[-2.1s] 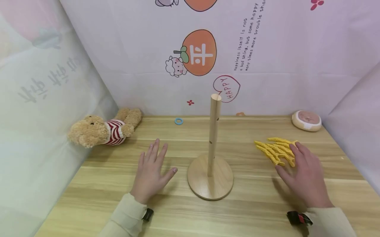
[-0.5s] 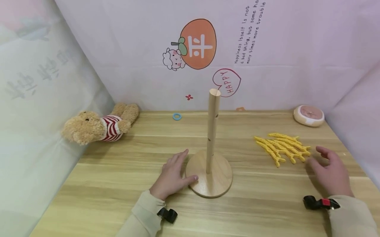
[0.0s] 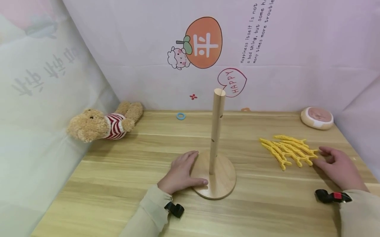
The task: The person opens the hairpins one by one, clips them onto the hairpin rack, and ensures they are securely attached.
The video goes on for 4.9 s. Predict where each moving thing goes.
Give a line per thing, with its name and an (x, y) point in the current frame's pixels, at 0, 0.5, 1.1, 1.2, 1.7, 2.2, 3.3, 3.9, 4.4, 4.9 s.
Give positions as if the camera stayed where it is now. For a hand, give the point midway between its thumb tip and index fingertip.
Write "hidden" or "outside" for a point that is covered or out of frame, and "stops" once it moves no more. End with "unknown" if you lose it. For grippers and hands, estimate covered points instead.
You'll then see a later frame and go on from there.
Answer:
yellow hair clip: (299, 147) (299, 147) (303, 147) (304, 147) (310, 147) (309, 150) (289, 161) (267, 164) (250, 169) (237, 173)
right hand: (319, 153) (316, 153) (318, 154) (320, 154) (322, 155) (324, 158) (304, 168) (285, 171) (269, 176) (256, 180)

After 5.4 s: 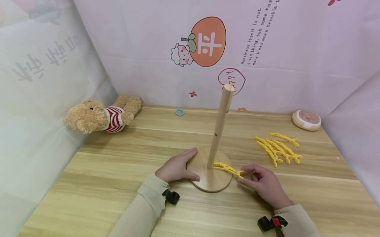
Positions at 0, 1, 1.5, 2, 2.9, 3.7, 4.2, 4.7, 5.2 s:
yellow hair clip: (228, 169) (227, 168) (210, 166) stops
right hand: (243, 175) (240, 174) (223, 173) (225, 169) (229, 166) (255, 157) (266, 155) (287, 153) (308, 151)

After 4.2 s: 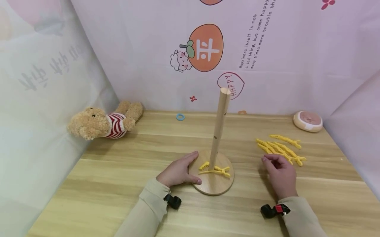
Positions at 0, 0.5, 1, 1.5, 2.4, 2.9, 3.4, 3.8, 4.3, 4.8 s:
yellow hair clip: (290, 152) (290, 152) (290, 152) (290, 152) (290, 152) (290, 152) (290, 152) (292, 151) (302, 150) (303, 149)
right hand: (268, 157) (288, 154) (310, 152) (315, 156) (312, 161) (315, 157) (311, 158) (304, 161) (311, 158) (311, 160)

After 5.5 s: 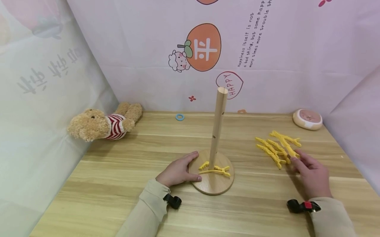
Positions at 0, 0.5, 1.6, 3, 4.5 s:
yellow hair clip: (287, 145) (259, 153) (237, 163) (230, 167) (219, 166)
right hand: (297, 153) (271, 159) (250, 168) (244, 173) (237, 166)

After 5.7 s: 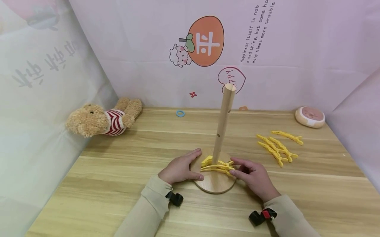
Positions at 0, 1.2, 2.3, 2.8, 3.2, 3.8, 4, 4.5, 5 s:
yellow hair clip: (283, 147) (283, 147) (283, 147) (283, 147) (285, 148) (301, 145) (296, 145) (275, 145) (258, 147)
right hand: (234, 165) (256, 157) (296, 152) (297, 157) (297, 157) (308, 150) (304, 150) (288, 151) (273, 154)

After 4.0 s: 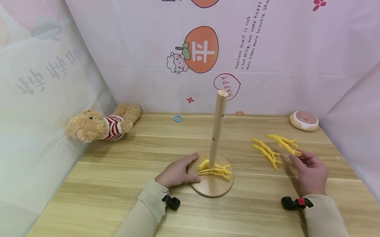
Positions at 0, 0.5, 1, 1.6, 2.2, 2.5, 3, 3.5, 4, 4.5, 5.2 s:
yellow hair clip: (288, 147) (268, 147) (252, 149) (238, 157) (229, 163) (228, 164) (221, 165) (218, 165) stops
right hand: (297, 152) (282, 154) (267, 157) (255, 163) (246, 167) (244, 168) (239, 169) (234, 169) (234, 167) (233, 167) (243, 164)

